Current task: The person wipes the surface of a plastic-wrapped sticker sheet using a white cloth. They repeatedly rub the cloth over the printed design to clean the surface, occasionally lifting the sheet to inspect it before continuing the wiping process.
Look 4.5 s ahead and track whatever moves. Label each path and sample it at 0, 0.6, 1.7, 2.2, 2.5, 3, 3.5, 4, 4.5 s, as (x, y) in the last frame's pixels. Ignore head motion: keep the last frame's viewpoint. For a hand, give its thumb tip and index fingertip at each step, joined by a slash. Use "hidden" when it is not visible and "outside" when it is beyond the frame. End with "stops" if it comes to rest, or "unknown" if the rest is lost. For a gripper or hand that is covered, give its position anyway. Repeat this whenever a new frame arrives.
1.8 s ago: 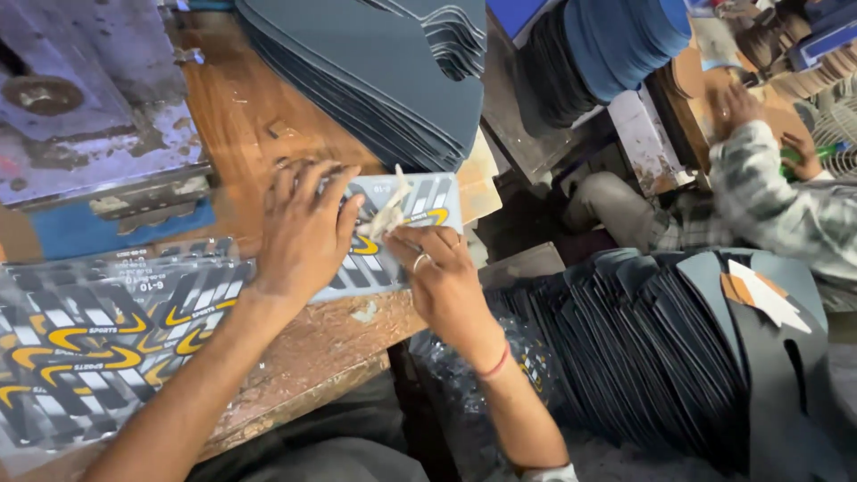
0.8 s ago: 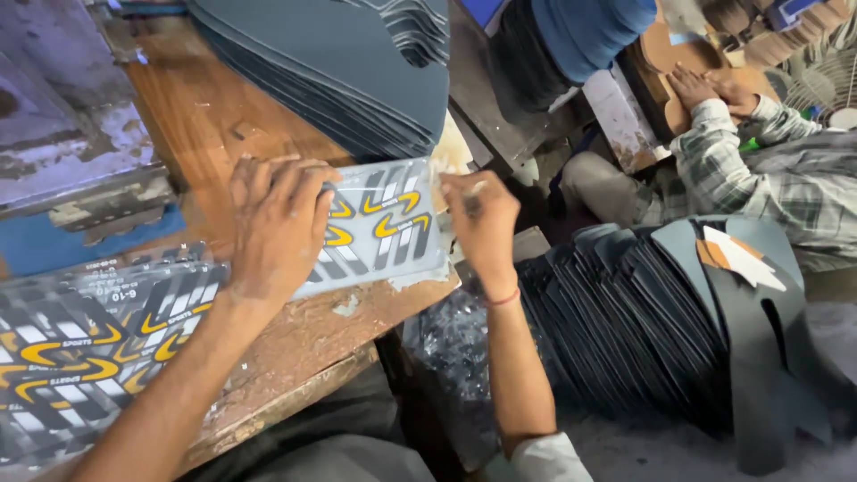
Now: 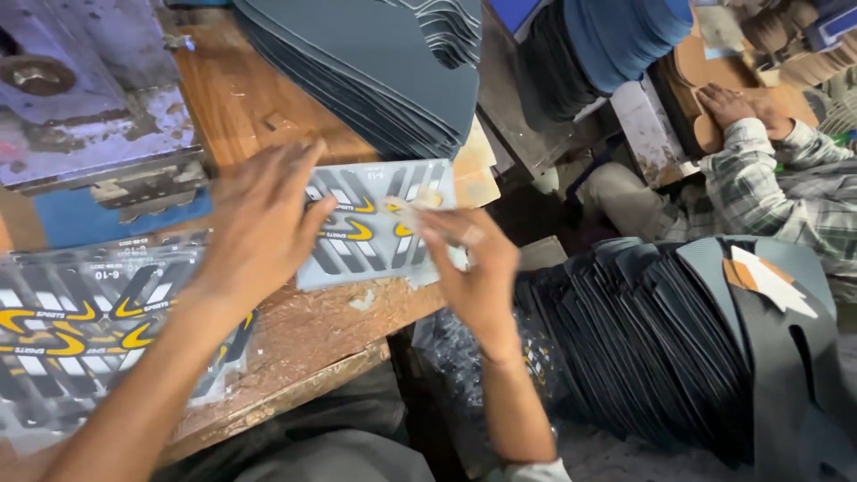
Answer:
small white cloth: (419, 212) (445, 143) (480, 242) (378, 202) (393, 130) (443, 211) (488, 248) (481, 280) (483, 248)
clear sheet of yellow-black stickers: (378, 221) (378, 221) (177, 329) (120, 333) (120, 333) (120, 333) (120, 333) (120, 333) hidden
clear sheet of yellow-black stickers: hidden hidden (378, 217) (378, 217) (378, 217) (378, 217) (378, 217) (383, 218) (143, 344)
left hand: (330, 207)/(313, 148) (350, 188)/(351, 158) (175, 284)/(172, 258) (350, 175)/(348, 142) (350, 180)/(354, 152) (355, 180)/(364, 157) (363, 190)/(357, 155) (362, 189)/(360, 183) (175, 283)/(153, 224)
right hand: (429, 232)/(431, 215) (455, 168)/(455, 156) (493, 258)/(496, 248) (386, 220)/(381, 209) (403, 150)/(399, 143) (439, 232)/(438, 223) (500, 261)/(501, 256) (488, 304)/(490, 295) (493, 270)/(495, 259)

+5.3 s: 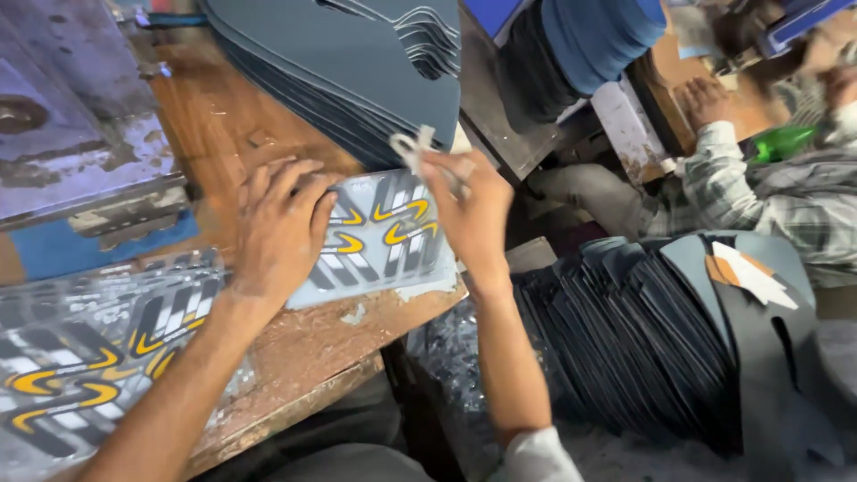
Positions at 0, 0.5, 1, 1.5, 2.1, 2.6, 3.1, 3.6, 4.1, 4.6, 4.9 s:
small white cloth: (414, 149) (438, 191) (494, 249) (476, 264) (504, 282) (457, 280) (446, 245) (423, 223) (387, 221) (456, 136) (492, 258)
clear sheet of yellow-black stickers: (368, 232) (368, 232) (368, 239) (370, 242) (281, 393) (87, 360) stops
clear sheet of yellow-black stickers: hidden hidden hidden hidden (365, 231) (365, 231) (365, 231) (365, 231) (365, 231) (365, 223) (349, 255)
left hand: (334, 195)/(336, 179) (338, 200)/(343, 183) (337, 206)/(329, 200) (338, 220)/(330, 217) (216, 406)/(255, 358) (308, 278)/(282, 203) (347, 194)/(337, 169) (348, 188)/(340, 172) (346, 189)/(340, 166) (344, 184)/(338, 169) (323, 229)/(315, 221)
right hand: (423, 172)/(422, 160) (440, 210)/(441, 205) (503, 264)/(504, 256) (486, 282)/(487, 272) (512, 299)/(514, 291) (471, 302)/(471, 292) (465, 257)/(463, 246) (420, 245)/(419, 232) (415, 232)/(412, 226) (464, 161)/(467, 150) (513, 263)/(512, 251)

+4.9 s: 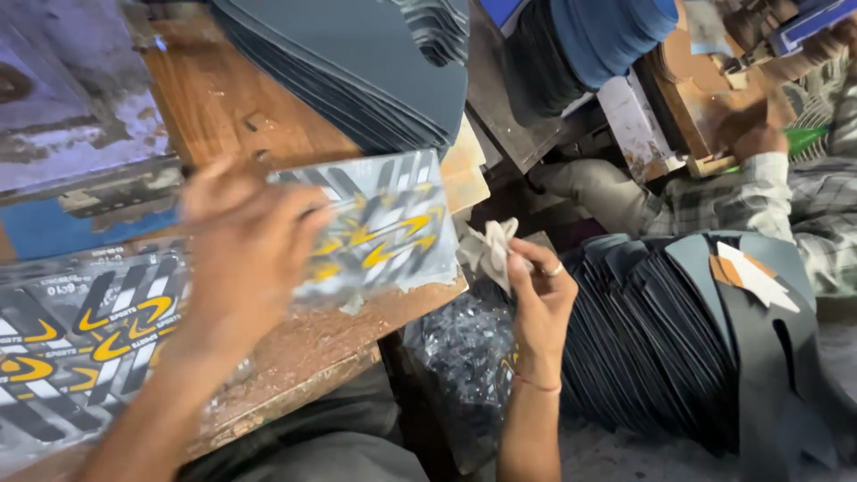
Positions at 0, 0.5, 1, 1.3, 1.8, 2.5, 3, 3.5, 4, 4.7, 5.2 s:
small white cloth: (491, 249) (383, 179) (366, 200) (389, 120) (438, 163) (496, 278) (382, 205) (366, 158) (405, 238) (486, 265) (476, 288)
clear sheet of yellow-black stickers: (345, 241) (118, 334) (118, 334) (118, 334) (118, 334) (118, 334) hidden hidden hidden hidden hidden
clear sheet of yellow-black stickers: hidden (365, 215) (365, 215) (365, 215) (365, 215) (371, 226) (95, 351) stops
left hand: (319, 213)/(310, 205) (334, 211)/(309, 150) (343, 188)/(335, 149) (341, 186)/(335, 155) (346, 191)/(343, 161) (329, 203)/(327, 196) (253, 281)/(230, 210) (336, 195)/(330, 159) (339, 181)/(341, 156) (340, 181)/(339, 163) (335, 192)/(333, 188)
right hand: (512, 255)/(512, 243) (409, 196)/(403, 175) (386, 227)/(363, 212) (410, 145)/(400, 134) (434, 200)/(428, 185) (508, 292)/(521, 258) (404, 223)/(402, 199) (384, 181)/(374, 173) (418, 256)/(414, 243) (496, 279)/(498, 268) (487, 307)/(490, 293)

